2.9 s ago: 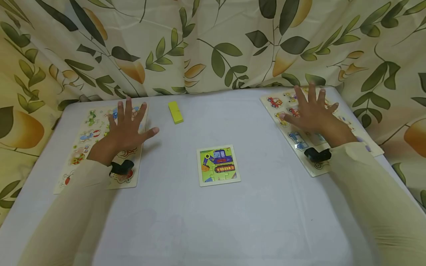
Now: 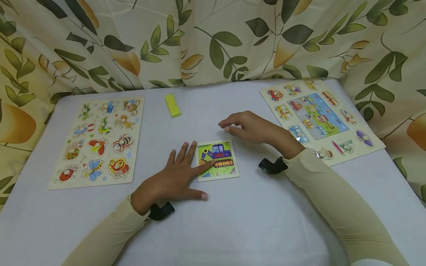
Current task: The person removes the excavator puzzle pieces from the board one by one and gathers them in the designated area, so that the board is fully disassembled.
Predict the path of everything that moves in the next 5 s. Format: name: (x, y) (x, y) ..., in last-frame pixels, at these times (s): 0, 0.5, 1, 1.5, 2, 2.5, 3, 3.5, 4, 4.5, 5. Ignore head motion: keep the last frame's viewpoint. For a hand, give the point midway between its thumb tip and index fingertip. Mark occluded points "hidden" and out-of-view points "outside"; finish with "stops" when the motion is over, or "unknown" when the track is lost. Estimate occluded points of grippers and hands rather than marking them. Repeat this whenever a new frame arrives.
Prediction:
green corner jigsaw piece with excavator arm: (204, 151) (204, 151) (204, 151) (204, 151) (204, 151) (204, 151) (204, 151) (203, 152) (204, 151) (204, 150) (209, 143)
right hand: (230, 129) (218, 137) (211, 144) (207, 146) (207, 146) (206, 144) (206, 145) (208, 148) (208, 146) (208, 147) (213, 137)

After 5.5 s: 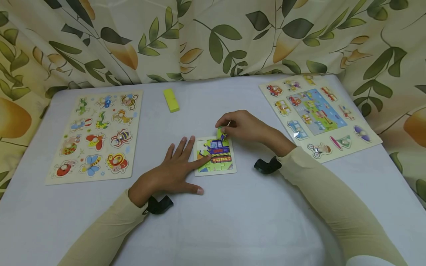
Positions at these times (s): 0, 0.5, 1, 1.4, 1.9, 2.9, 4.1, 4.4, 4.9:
green corner jigsaw piece with excavator arm: (221, 134) (237, 133) (242, 138) stops
right hand: (227, 129) (243, 127) (248, 133) (247, 134) (247, 134) (247, 134) (245, 123) (239, 127) (227, 131)

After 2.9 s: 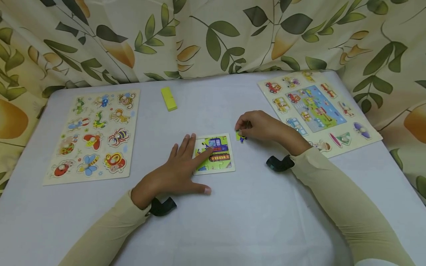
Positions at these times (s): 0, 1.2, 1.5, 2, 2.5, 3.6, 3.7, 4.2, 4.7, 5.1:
right hand: (246, 132) (244, 121) (237, 125) (225, 129) (218, 138) (212, 143) stops

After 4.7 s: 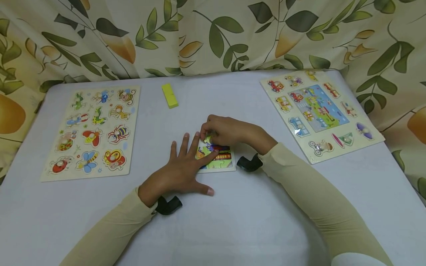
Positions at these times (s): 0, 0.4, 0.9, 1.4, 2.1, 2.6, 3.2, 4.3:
jigsaw piece with blue excavator cab: (209, 140) (209, 140) (210, 139) (212, 139) (213, 138) (215, 135) (224, 133) (254, 133)
right hand: (215, 140) (215, 140) (215, 139) (217, 139) (220, 138) (221, 133) (230, 130) (259, 127)

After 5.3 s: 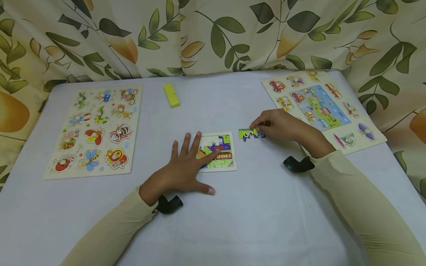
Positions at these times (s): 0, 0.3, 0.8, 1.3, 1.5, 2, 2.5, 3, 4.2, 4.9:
right hand: (262, 129) (262, 129) (263, 129) (261, 126) (260, 126) (258, 123) (252, 121) (245, 128) (231, 140) (229, 143)

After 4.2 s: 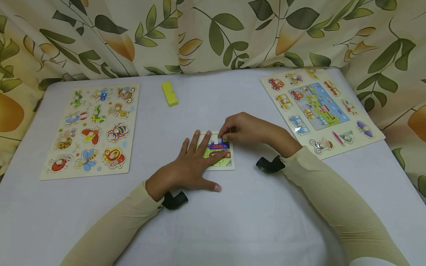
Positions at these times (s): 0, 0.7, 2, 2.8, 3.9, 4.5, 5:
green and purple corner jigsaw piece: (224, 139) (223, 140) (223, 137) (224, 136) (240, 134) (251, 133) (264, 132)
right hand: (230, 138) (228, 141) (228, 135) (229, 136) (245, 128) (258, 128) (269, 129)

